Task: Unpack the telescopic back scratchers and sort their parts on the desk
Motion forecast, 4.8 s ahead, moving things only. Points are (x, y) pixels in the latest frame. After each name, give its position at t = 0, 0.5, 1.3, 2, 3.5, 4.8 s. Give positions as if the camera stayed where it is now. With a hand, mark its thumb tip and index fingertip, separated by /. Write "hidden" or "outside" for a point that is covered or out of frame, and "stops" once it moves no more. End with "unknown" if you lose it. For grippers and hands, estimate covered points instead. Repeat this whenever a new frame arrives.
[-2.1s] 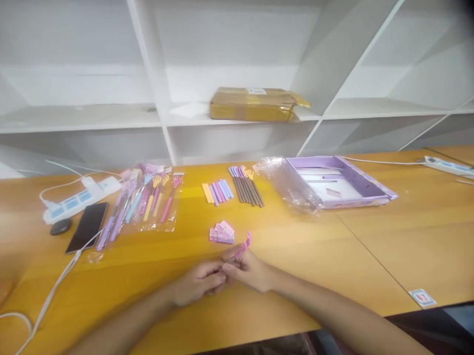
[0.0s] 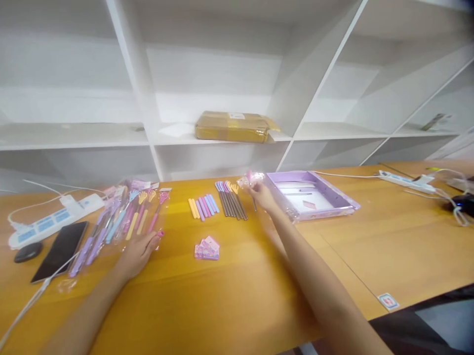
pink claw with metal shaft: (252, 191) (241, 194) (244, 204) stops
pink handle sleeve: (157, 237) (162, 245) (177, 214) (192, 212) stops
pink claw with metal shaft: (161, 203) (161, 203) (161, 203) hidden (192, 288) (185, 292)
pink handle sleeve: (153, 224) (153, 224) (153, 224) hidden (152, 345) (138, 353)
clear plastic wrapper: (157, 214) (157, 214) (157, 214) (159, 216) (168, 325) (165, 321)
small pink-purple label card: hidden hidden hidden hidden (205, 256) (215, 248)
left hand: (160, 237)/(155, 249) (167, 242)/(164, 249) (181, 221)/(181, 215) (163, 219)/(161, 210) (209, 279)/(211, 263) (201, 280)/(206, 269)
right hand: (245, 187)/(253, 190) (243, 195)/(241, 195) (248, 202)/(248, 201) (255, 223)/(250, 223) (211, 263)/(211, 262) (221, 241)/(220, 240)

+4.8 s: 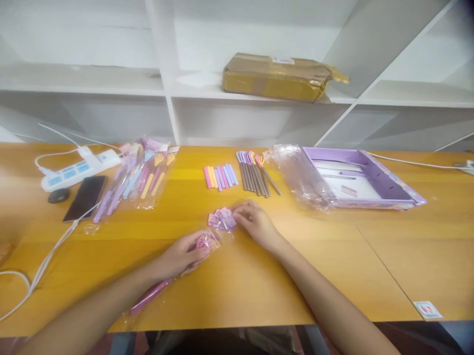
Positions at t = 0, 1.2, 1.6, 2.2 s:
pink claw with metal shaft: (194, 251) (241, 262) (248, 261) (228, 215)
pink handle sleeve: (149, 297) (208, 271) (209, 269) (210, 241)
clear plastic wrapper: (174, 275) (258, 257) hidden hidden
small pink-purple label card: (229, 217) (219, 221) (219, 221) hidden
left hand: (212, 246)/(217, 236) (219, 288)/(219, 287) (218, 285)/(206, 286) (209, 245)/(209, 257)
right hand: (236, 211)/(235, 210) (283, 237)/(275, 249) unknown

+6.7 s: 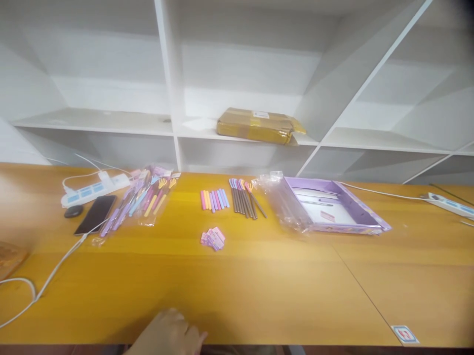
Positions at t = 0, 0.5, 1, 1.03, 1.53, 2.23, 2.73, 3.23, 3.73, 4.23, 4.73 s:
pink claw with metal shaft: hidden hidden (301, 172) (299, 171) (279, 188) (259, 204) stops
pink handle sleeve: hidden hidden (189, 193) (189, 193) (199, 201) stops
yellow claw with metal shaft: (170, 186) (170, 186) (170, 186) (170, 186) (170, 186) (170, 186) (170, 186) (172, 190) (181, 195) (201, 246) (192, 263)
yellow handle sleeve: (159, 204) (159, 204) (159, 204) (159, 204) (159, 204) (159, 204) hidden hidden hidden (164, 272) (154, 293)
clear plastic wrapper: (162, 199) (162, 199) (162, 199) (162, 199) (162, 199) (162, 199) (162, 199) (164, 197) (182, 198) (201, 251) (182, 267)
small pink-purple label card: hidden hidden hidden hidden hidden hidden hidden hidden hidden (224, 232) (209, 246)
pink back scratcher in clear wrapper: (156, 199) (156, 199) (156, 199) (156, 199) (156, 199) (156, 199) (162, 196) (168, 194) (172, 196) (163, 209) (163, 209)
yellow back scratcher in clear wrapper: (153, 198) (153, 198) (153, 198) (153, 198) (153, 198) (153, 198) (153, 198) (156, 201) (157, 203) (156, 208) (156, 208)

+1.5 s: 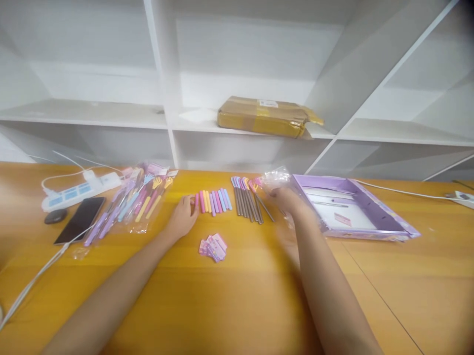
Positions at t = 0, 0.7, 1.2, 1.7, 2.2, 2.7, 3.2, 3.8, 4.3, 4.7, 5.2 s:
pink claw with metal shaft: (289, 188) (264, 205) stops
yellow claw with metal shaft: (167, 186) (167, 186) (167, 186) (165, 190) (176, 196) (197, 261) (186, 281) (189, 283) (189, 284) (180, 290) (186, 284)
yellow handle sleeve: (153, 207) (153, 207) hidden hidden hidden (150, 298) (138, 324) (136, 325) (138, 325) (125, 330) (142, 337)
clear plastic wrapper: (158, 201) (158, 201) (158, 201) (148, 206) (172, 205) (186, 294) (168, 304) (169, 302) (170, 301) (160, 307) (159, 316)
small pink-purple label card: hidden hidden hidden hidden hidden (225, 242) (208, 257) (212, 261) (213, 265) (232, 245) (216, 247)
pink back scratcher in clear wrapper: (152, 199) (152, 199) (156, 197) (161, 195) (166, 196) (156, 212) stops
yellow back scratcher in clear wrapper: (147, 200) (147, 200) (147, 200) (147, 205) (148, 207) stops
left hand: (195, 207)/(195, 199) (185, 208)/(193, 202) (164, 200)/(163, 190) (159, 195)/(160, 193) (169, 211)/(171, 203) (196, 265)/(192, 270) (209, 277)/(211, 272) (206, 275)/(211, 264) (206, 276)/(212, 264) (203, 285)/(202, 286) (197, 282)/(194, 265)
right hand: (266, 198)/(269, 203) (260, 195)/(266, 203) (265, 187)/(266, 194) (260, 192)/(265, 203) (235, 236)/(237, 245) (224, 243)/(224, 227) (211, 265)/(205, 243) (209, 274)/(216, 252) (221, 260)/(219, 261) (229, 239)/(232, 251) (207, 282)/(215, 288)

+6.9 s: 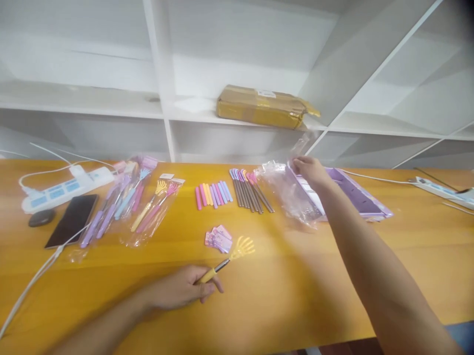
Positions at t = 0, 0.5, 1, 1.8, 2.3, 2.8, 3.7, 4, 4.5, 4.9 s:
yellow claw with metal shaft: (236, 253) (235, 252) (234, 253) (233, 242) (246, 278) (248, 285) (283, 303) (333, 217) (257, 166) (254, 179)
yellow handle sleeve: (207, 277) (205, 277) (205, 277) (210, 267) (210, 276) (211, 282) (188, 274) (166, 221) (178, 189) (180, 190)
clear plastic wrapper: (304, 146) (296, 171) (289, 196) stops
left hand: (218, 287)/(220, 292) (217, 285)/(219, 291) (216, 281)/(216, 289) (211, 268)/(209, 283) (213, 279)/(205, 283) (212, 285)/(200, 289) (185, 277)/(173, 284) (167, 223)/(160, 232) (186, 189)/(185, 191) unknown

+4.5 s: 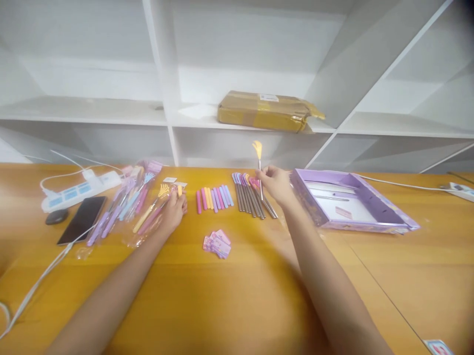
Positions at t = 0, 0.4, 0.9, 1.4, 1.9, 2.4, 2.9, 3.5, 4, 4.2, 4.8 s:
yellow claw with metal shaft: (260, 170) (258, 182) (256, 183) (267, 198) stops
yellow handle sleeve: (179, 191) (182, 192) (184, 193) (197, 202) stops
pink back scratcher in clear wrapper: (155, 215) (155, 215) (155, 215) (155, 215) (158, 200) (198, 273) (190, 298) (193, 305) (190, 309) (190, 309) (186, 310)
small pink-purple label card: hidden hidden hidden hidden (173, 186) (220, 239) (218, 246) (220, 251) (222, 254) (224, 255) (223, 258)
right hand: (257, 170)/(262, 179) (255, 184)/(256, 185) (254, 183)/(255, 184) (264, 182)/(264, 192) (264, 222)/(272, 241) (226, 245)/(228, 231) (221, 254)/(220, 245) (231, 253)/(230, 254) (235, 256)/(224, 254) (237, 255)/(229, 253) (237, 252)/(231, 254)

